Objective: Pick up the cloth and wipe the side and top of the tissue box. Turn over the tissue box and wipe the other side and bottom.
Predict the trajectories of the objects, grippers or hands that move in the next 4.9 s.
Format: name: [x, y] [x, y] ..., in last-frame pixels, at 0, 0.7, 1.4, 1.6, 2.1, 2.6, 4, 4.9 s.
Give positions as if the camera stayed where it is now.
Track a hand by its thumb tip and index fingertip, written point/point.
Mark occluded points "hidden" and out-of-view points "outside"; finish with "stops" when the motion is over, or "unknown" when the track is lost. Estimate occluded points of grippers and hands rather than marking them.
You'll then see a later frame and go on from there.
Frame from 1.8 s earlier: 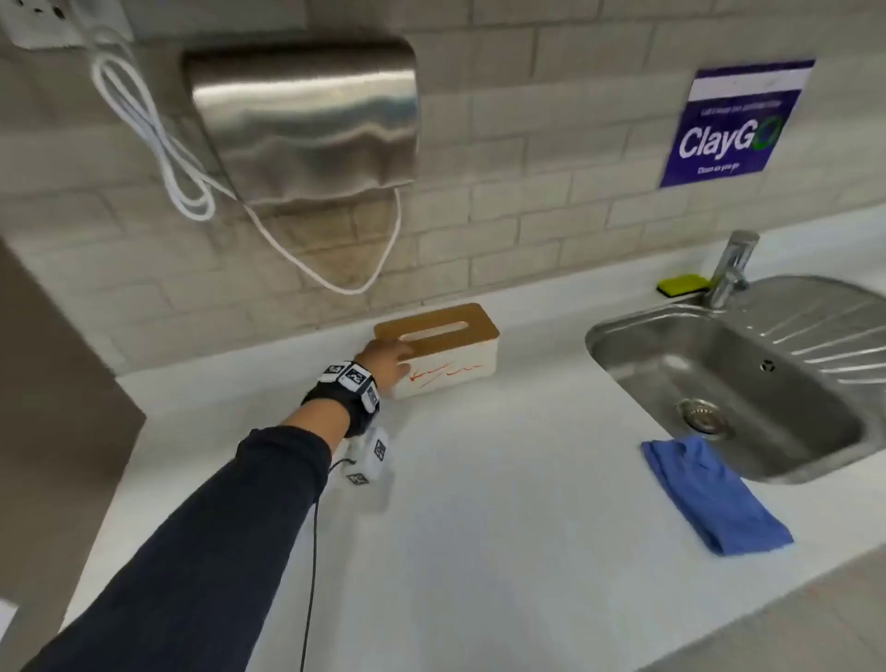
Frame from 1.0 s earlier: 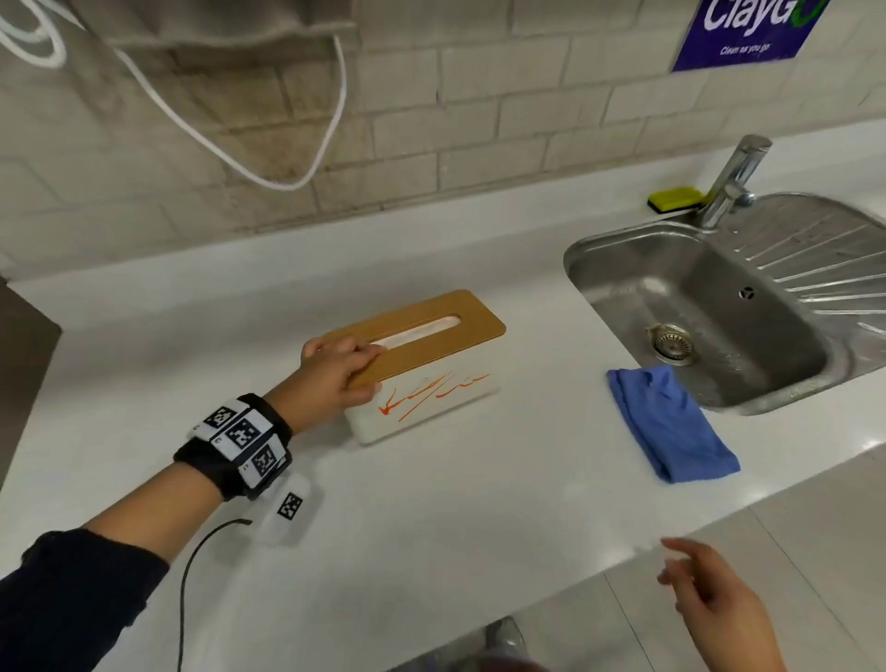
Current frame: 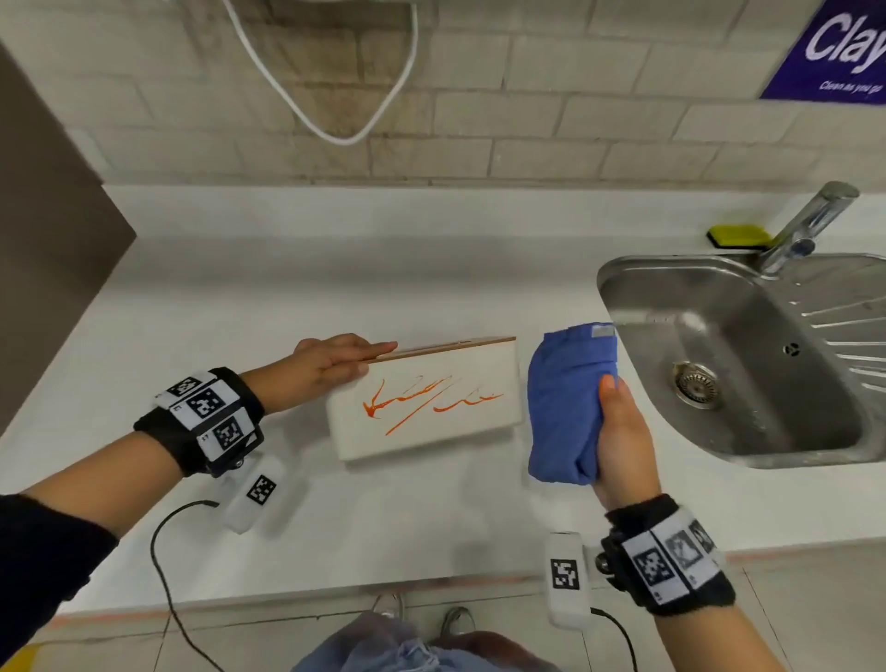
white tissue box with wooden lid: [425, 398] [415, 377] [399, 381] [401, 384] [412, 377] [419, 392] [386, 356] [357, 314]
blue cloth: [569, 403] [410, 371] [485, 397] [521, 347] [411, 371] [584, 386] [464, 292] [345, 345]
left hand: [370, 363]/[400, 342] [352, 324]/[379, 355] [349, 320]/[396, 329] [353, 326]/[398, 337] [353, 318]/[388, 339] [371, 394]/[404, 354] [343, 315]/[361, 321] [312, 272]/[344, 299]
right hand: [607, 371]/[572, 373] [389, 387]/[390, 350] [527, 355]/[489, 354] [576, 322]/[528, 313] [435, 353]/[419, 358] [630, 336]/[581, 345] [449, 305]/[468, 271] [367, 365]/[322, 347]

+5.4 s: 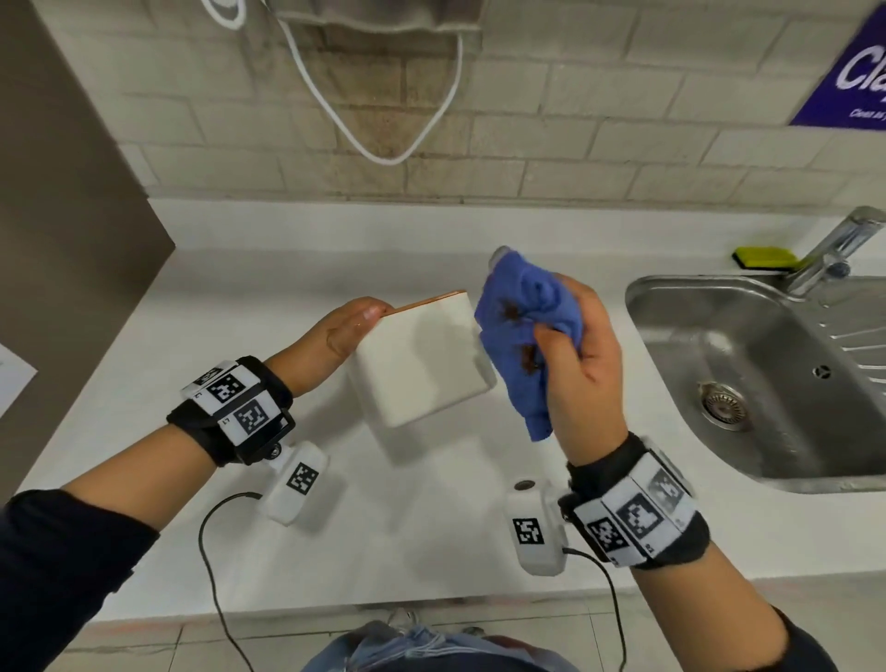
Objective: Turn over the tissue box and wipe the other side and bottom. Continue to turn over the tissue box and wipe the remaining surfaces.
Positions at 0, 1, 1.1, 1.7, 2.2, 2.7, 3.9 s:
white tissue box with wooden lid: [422, 359] [415, 360] [414, 359] [447, 403] [412, 379] [412, 382] [441, 389]
blue cloth: [525, 333] [486, 350] [499, 397] [620, 387] [584, 381] [567, 378] [481, 457]
left hand: [378, 307]/[403, 324] [379, 295]/[399, 317] [380, 297]/[398, 320] [440, 480]/[449, 422] [368, 427]/[372, 395] [387, 430]/[372, 394] [377, 371]/[381, 375]
right hand: [537, 316]/[523, 294] [496, 337]/[474, 328] [505, 375]/[484, 374] [642, 360]/[636, 339] [590, 405]/[587, 342] [579, 389]/[553, 357] [510, 457]/[468, 439]

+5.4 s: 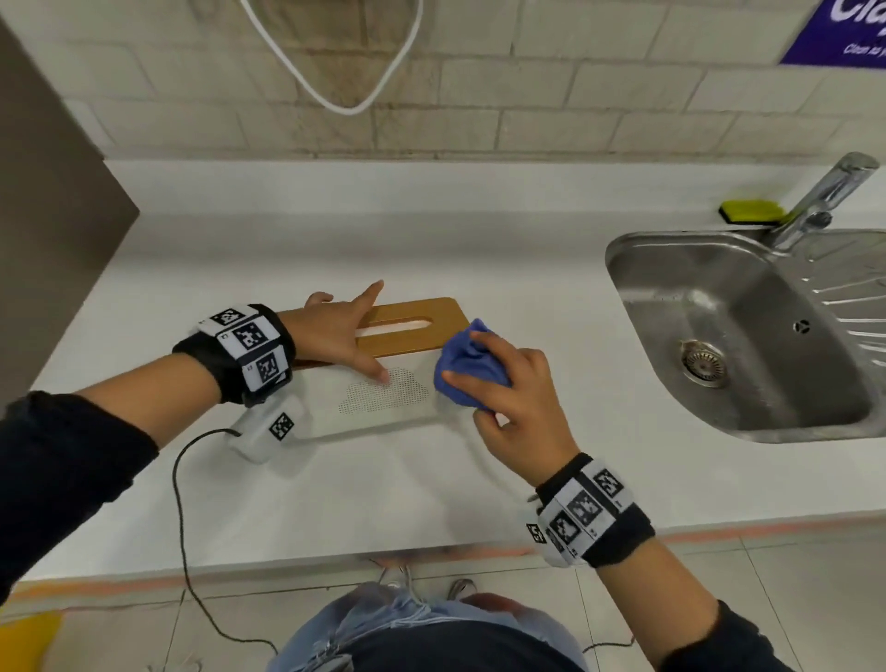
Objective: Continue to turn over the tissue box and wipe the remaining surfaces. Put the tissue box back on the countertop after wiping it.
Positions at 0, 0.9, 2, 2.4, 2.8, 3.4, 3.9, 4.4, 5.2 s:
white tissue box with wooden lid: [381, 371] [377, 366] [364, 355] [359, 350] [364, 352] [315, 334] [329, 310] [322, 312] [333, 353]
blue cloth: [469, 364] [495, 375] [572, 363] [537, 352] [551, 344] [349, 287] [416, 321] [335, 327] [505, 373]
left hand: [398, 379]/[383, 284] [394, 366]/[387, 280] [366, 428]/[383, 332] [436, 407]/[396, 368] [354, 342]/[361, 327] [296, 277]/[321, 287] [278, 261]/[313, 276] [282, 269]/[310, 280] [274, 387]/[304, 361]
right hand: [484, 396]/[449, 370] [510, 363]/[509, 346] [587, 377]/[578, 357] [560, 379]/[540, 335] [555, 359]/[534, 326] [360, 323]/[325, 282] [433, 322]/[409, 336] [363, 326]/[338, 341] [527, 356]/[498, 350]

